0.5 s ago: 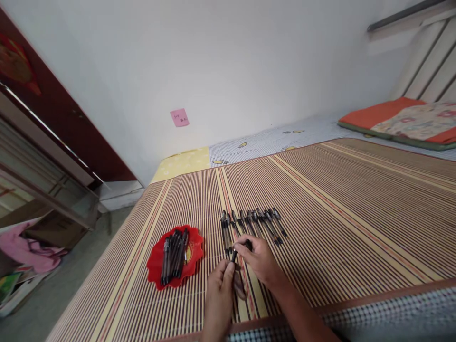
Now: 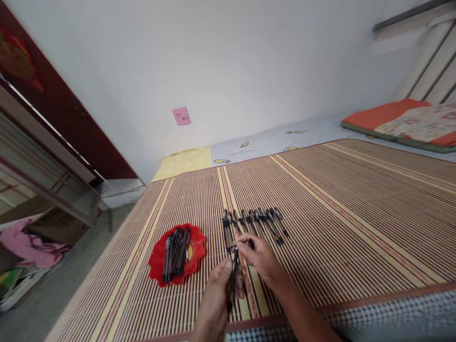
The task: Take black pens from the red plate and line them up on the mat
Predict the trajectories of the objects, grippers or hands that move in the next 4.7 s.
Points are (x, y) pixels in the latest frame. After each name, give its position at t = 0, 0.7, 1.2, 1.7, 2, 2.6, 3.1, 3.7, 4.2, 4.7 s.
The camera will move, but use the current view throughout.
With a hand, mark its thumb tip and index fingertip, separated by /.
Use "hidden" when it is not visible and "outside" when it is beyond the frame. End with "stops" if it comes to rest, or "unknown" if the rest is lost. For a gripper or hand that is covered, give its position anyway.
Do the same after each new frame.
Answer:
black pen: (234, 273) (233, 274) (240, 265) (242, 250) (247, 250) (243, 246) (290, 220) stops
left hand: (234, 257)/(237, 269) (236, 261)/(238, 273) (243, 267)/(239, 280) (237, 260)/(234, 263) (238, 258)/(237, 259) (233, 260)/(232, 247) (224, 257)/(227, 250) (223, 255)/(228, 251) stops
right hand: (236, 243)/(236, 248) (237, 240)/(237, 248) (252, 228)/(252, 232) (255, 226)/(257, 231) (253, 227)/(252, 234) (247, 244)/(247, 249) (284, 211)/(287, 215) (283, 204)/(285, 207) (289, 210)/(286, 211) (292, 206)/(287, 207)

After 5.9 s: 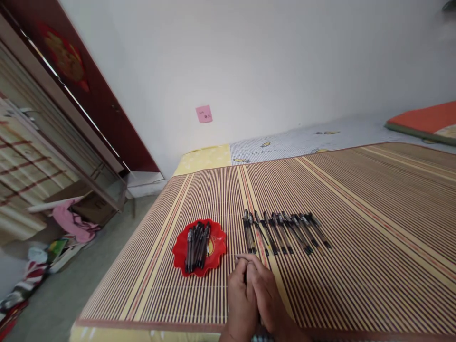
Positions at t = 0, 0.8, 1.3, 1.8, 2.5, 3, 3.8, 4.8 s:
black pen: (190, 249) (192, 242) (198, 234) (262, 252) (252, 261) (256, 267) (254, 274) (256, 274)
left hand: (252, 266)/(258, 274) (189, 245)/(189, 241) (201, 239)/(197, 234) (265, 260)/(262, 266) (255, 262)/(255, 260) (260, 260)/(256, 267) (257, 259)/(258, 270) (260, 261)/(257, 270)
right hand: (251, 263)/(238, 256) (249, 261)/(235, 265) (249, 257)/(238, 264) (265, 237)/(264, 246) (257, 245)/(257, 251) (259, 248)/(258, 253) (258, 245)/(254, 251) (260, 246)/(255, 245)

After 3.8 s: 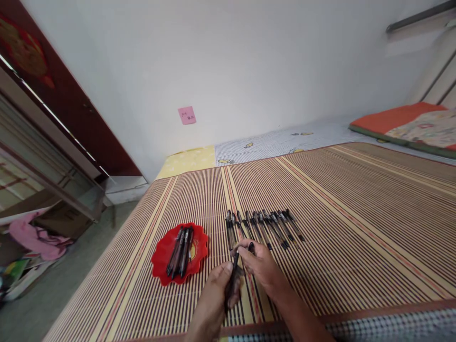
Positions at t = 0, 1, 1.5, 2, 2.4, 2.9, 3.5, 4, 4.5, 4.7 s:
black pen: (232, 276) (234, 276) (242, 270) (240, 259) (241, 266) (240, 257) (240, 259) (305, 222) stops
left hand: (235, 260)/(238, 272) (239, 262)/(237, 272) (249, 275)/(243, 286) (244, 263)/(240, 266) (242, 266)/(240, 273) (245, 262)/(240, 262) (236, 263)/(231, 248) (231, 261)/(234, 248) stops
right hand: (238, 247)/(234, 253) (239, 247)/(236, 246) (260, 228)/(260, 229) unknown

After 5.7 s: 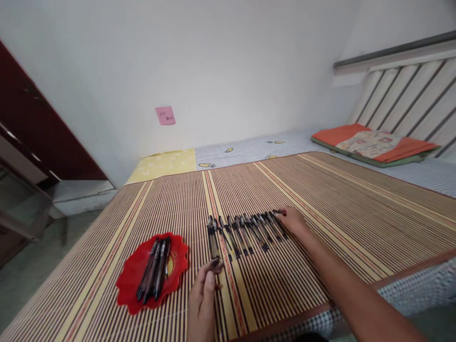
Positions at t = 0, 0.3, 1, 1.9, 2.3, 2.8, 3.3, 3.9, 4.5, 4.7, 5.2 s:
black pen: hidden hidden hidden (142, 274) (149, 266) (153, 258) (221, 262) (224, 270) (217, 265) stops
left hand: (211, 268)/(218, 260) (212, 269)/(218, 262) (218, 272)/(222, 265) (222, 279)/(225, 302) (158, 265)/(157, 266) (152, 261)/(153, 264) (224, 258)/(222, 261) (227, 263)/(225, 259) (221, 266)/(221, 267) (221, 265)/(222, 266) (227, 266)/(217, 271)
right hand: (278, 213)/(277, 212) (280, 213)/(275, 212) (280, 215)/(274, 213) (213, 247)/(211, 255) (218, 241)/(214, 243) (223, 234)/(219, 238) (216, 240)/(217, 251) (245, 224)/(244, 228) (222, 245)/(223, 250) (223, 245)/(225, 250) (221, 247)/(221, 249)

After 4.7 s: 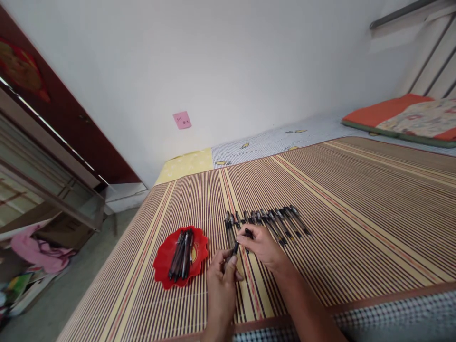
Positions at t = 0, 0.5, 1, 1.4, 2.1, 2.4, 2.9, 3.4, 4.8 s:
black pen: (231, 255) (232, 256) (234, 266) (235, 266) (237, 265) (234, 265) (236, 261) (235, 258) (236, 262)
left hand: (236, 255)/(238, 256) (240, 255)/(233, 259) (236, 252)/(237, 262) (238, 253)/(239, 263) (241, 255)/(243, 265) (236, 253)/(236, 263) (241, 257)/(239, 271) (244, 257)/(242, 258) (243, 258)/(244, 261)
right hand: (237, 237)/(240, 242) (235, 238)/(236, 240) (233, 240)/(234, 242) (235, 238)/(235, 240) (243, 227)/(242, 229) (236, 235)/(237, 235) (244, 226)/(248, 230) (247, 224)/(252, 229) (246, 230)/(243, 231)

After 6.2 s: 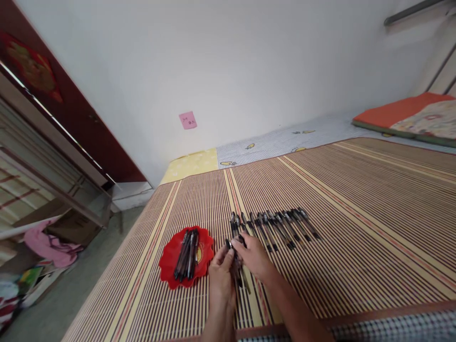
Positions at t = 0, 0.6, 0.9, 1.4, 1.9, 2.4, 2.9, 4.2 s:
black pen: (234, 256) (222, 228) (224, 226) (226, 226) (230, 231) stops
left hand: (237, 248)/(231, 242) (227, 224)/(227, 222) (227, 222)/(228, 221) (226, 228)/(223, 219) (246, 241)/(245, 234) (218, 222)/(217, 212) (226, 218)/(223, 220) (249, 244)/(259, 247)
right hand: (234, 240)/(234, 245) (248, 229)/(244, 228) (249, 229)/(244, 227) (254, 226)/(248, 220) (247, 231)/(244, 226) (251, 225)/(247, 223) (256, 223)/(252, 222) (243, 227)/(226, 244)

